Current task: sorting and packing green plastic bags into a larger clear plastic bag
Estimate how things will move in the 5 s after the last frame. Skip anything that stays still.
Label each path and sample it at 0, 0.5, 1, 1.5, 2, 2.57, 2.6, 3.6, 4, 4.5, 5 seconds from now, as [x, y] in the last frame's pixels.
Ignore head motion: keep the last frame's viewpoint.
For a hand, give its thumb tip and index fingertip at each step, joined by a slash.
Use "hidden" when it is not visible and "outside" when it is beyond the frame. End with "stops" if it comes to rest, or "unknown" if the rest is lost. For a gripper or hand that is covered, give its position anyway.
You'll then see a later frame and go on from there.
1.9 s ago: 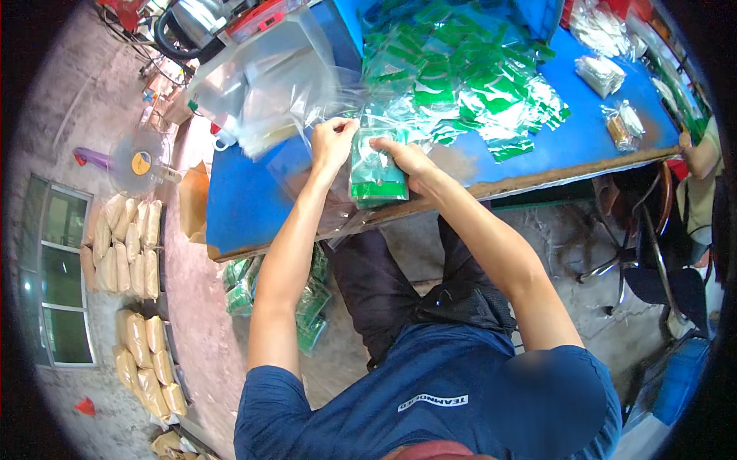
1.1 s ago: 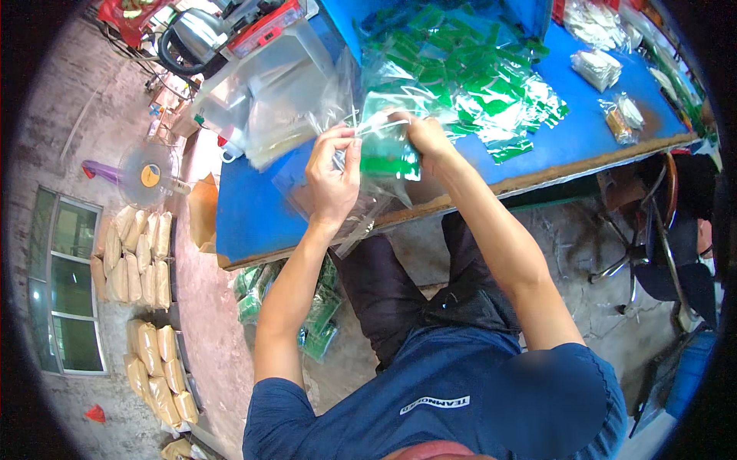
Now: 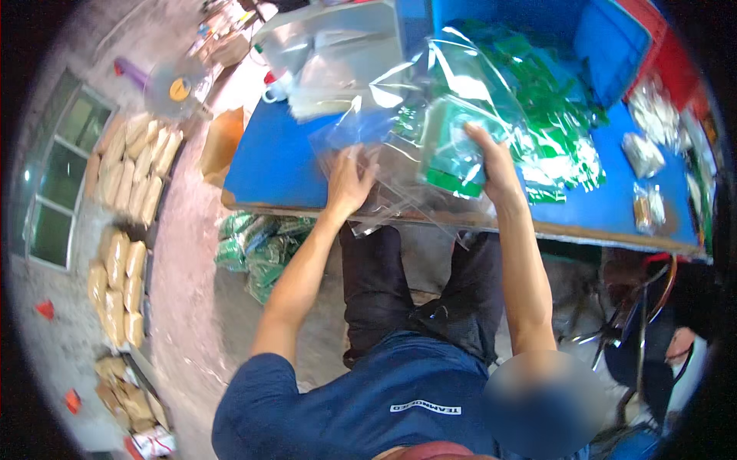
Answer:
stack of green plastic bags: [455, 147] [477, 187] [479, 199] [475, 204] [475, 190] [474, 205] [473, 205] [466, 197] [481, 186] [435, 206] [435, 190]
large clear plastic bag: [449, 127] [467, 169] [461, 175] [466, 181] [453, 170] [469, 188] [470, 190] [510, 142] [479, 191] [444, 214] [435, 212]
large clear plastic bag: [363, 161] [343, 135] [344, 75] [349, 80] [374, 69] hidden hidden hidden hidden hidden hidden
left hand: [366, 167]/[352, 148] [308, 125]/[305, 124] [309, 51]/[308, 49] [330, 75]/[329, 69] [363, 59]/[354, 44] [510, 140]/[502, 137] [515, 141]/[507, 138] [584, 192]/[593, 191] [376, 125]/[398, 125] [391, 168]/[418, 168] [387, 170]/[406, 172]
right hand: [468, 126]/[461, 125] [489, 170]/[487, 161] [489, 185]/[489, 175] [489, 190]/[493, 178] [477, 181]/[477, 165] [468, 200]/[471, 168] [469, 200]/[473, 167] [487, 167]/[498, 152] [492, 158]/[475, 148] [439, 169]/[423, 181] [499, 177]/[446, 168]

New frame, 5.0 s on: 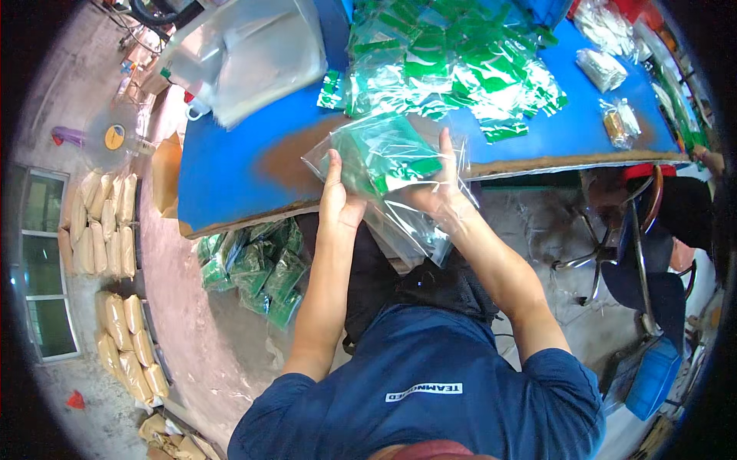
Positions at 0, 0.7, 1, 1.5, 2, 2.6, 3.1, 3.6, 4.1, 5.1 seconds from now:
stack of green plastic bags: [386, 155] [384, 161] [386, 164] [359, 178] [347, 179] [302, 169] [300, 176] [247, 146] [230, 142] [247, 162]
large clear plastic bag: [391, 178] [400, 180] [400, 179] [388, 192] [370, 203] [317, 200] [313, 206] [236, 137] [224, 140] [259, 193]
left hand: [329, 149]/[352, 144] [326, 159]/[345, 156] [337, 171]/[352, 166] [315, 198]/[330, 187] [294, 203]/[304, 194] [264, 199]/[262, 189] [284, 255]/[290, 253] [164, 157]/[180, 146] [159, 187]/[175, 178] [257, 168]/[227, 156]
right hand: [451, 125]/[392, 129] [452, 137]/[402, 127] [422, 143]/[391, 141] [380, 160]/[359, 163] [371, 167]/[356, 188] [316, 184]/[312, 187] [393, 204]/[408, 201] [291, 62]/[291, 72] [284, 85]/[289, 100] [370, 119]/[387, 72]

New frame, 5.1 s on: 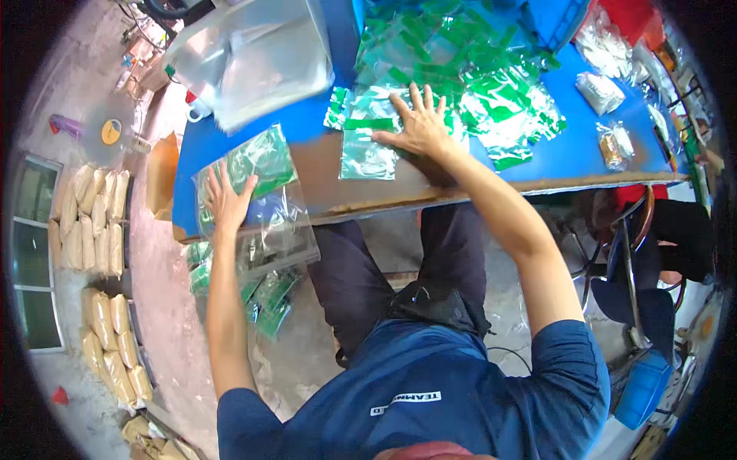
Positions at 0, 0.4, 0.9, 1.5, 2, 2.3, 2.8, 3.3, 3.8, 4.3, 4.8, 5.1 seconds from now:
fanned bunch of green plastic bags: [368, 149] [341, 217] [339, 213] [358, 215] [375, 213] [377, 213] [373, 222] [373, 213] [363, 225] [356, 216] [332, 241] [331, 230]
left hand: [254, 181]/[225, 167] [347, 231]/[359, 231] [349, 232]/[347, 220] [366, 237]/[366, 222] [385, 235]/[386, 221] [388, 235]/[388, 223] [385, 250]/[383, 228] [386, 233]/[386, 219] [374, 247]/[370, 225] [368, 240]/[361, 219] [346, 267]/[341, 240] [343, 254]/[337, 232]
right hand: [371, 139]/[390, 92] [354, 206]/[344, 180] [366, 183]/[370, 158] [409, 183]/[416, 144] [419, 192]/[419, 182] [420, 215]/[413, 196] [431, 207]/[432, 187] [419, 185]/[412, 164] [389, 181]/[380, 159] [360, 147]/[364, 126] [380, 205]/[370, 183] [391, 213]/[365, 206]

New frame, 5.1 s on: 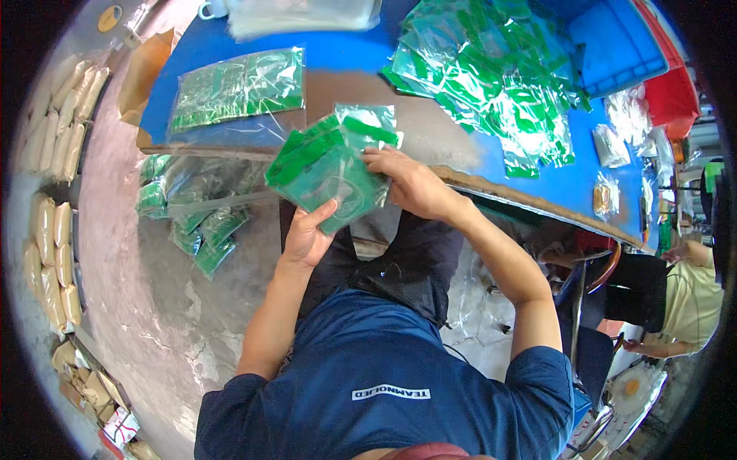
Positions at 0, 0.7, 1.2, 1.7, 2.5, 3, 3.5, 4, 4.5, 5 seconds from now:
fanned bunch of green plastic bags: [326, 172] [349, 170] [343, 178] [346, 177] [356, 179] [348, 168] [345, 168] [330, 171] [336, 167] [334, 179]
left hand: [332, 204]/[329, 177] [355, 196]/[354, 175] [345, 209]/[360, 179] [337, 215]/[340, 185] [344, 209]/[355, 183] [350, 198]/[344, 175] [349, 207]/[335, 175] [327, 205]/[330, 180] [335, 200]/[334, 177] [323, 221]/[329, 188]
right hand: [397, 175]/[374, 159] [403, 139]/[409, 119] [432, 165]/[435, 149] [482, 118]/[510, 106] [442, 162]/[457, 137] [420, 99]/[449, 77] [417, 63]/[445, 42] [404, 167]/[400, 132] [396, 166]/[395, 150] [403, 181]/[408, 150]

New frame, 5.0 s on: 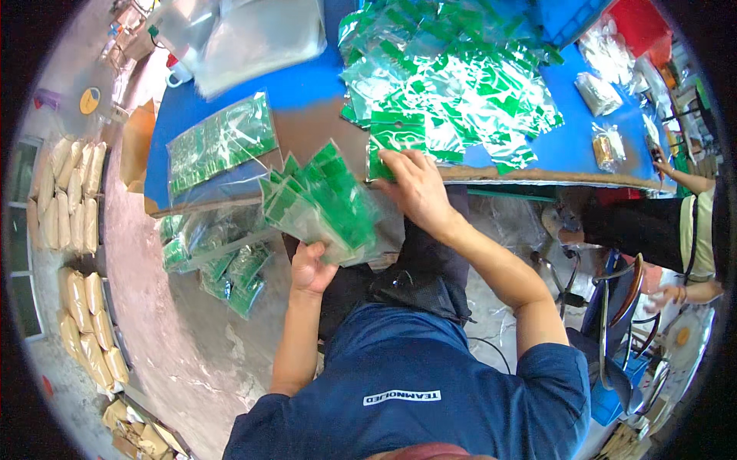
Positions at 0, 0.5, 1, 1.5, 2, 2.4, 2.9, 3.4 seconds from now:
fanned bunch of green plastic bags: [321, 205] [328, 196] [313, 206] [344, 204] [345, 193] [324, 199] [345, 208] [322, 190]
small green plastic bag: hidden hidden hidden hidden hidden hidden [431, 145] [428, 165]
left hand: [319, 247]/[321, 214] [326, 231]/[327, 203] [318, 235]/[317, 210] [339, 237]/[341, 210] [331, 231]/[336, 206] [315, 241]/[320, 211] [335, 229]/[339, 203] [336, 218]/[317, 190]
right hand: [386, 190]/[381, 160] [383, 170]/[379, 175] [361, 174]/[356, 159] [464, 113]/[469, 88] [429, 120]/[449, 106] [402, 147]/[438, 113] [390, 227]/[363, 214] [421, 161]/[414, 156]

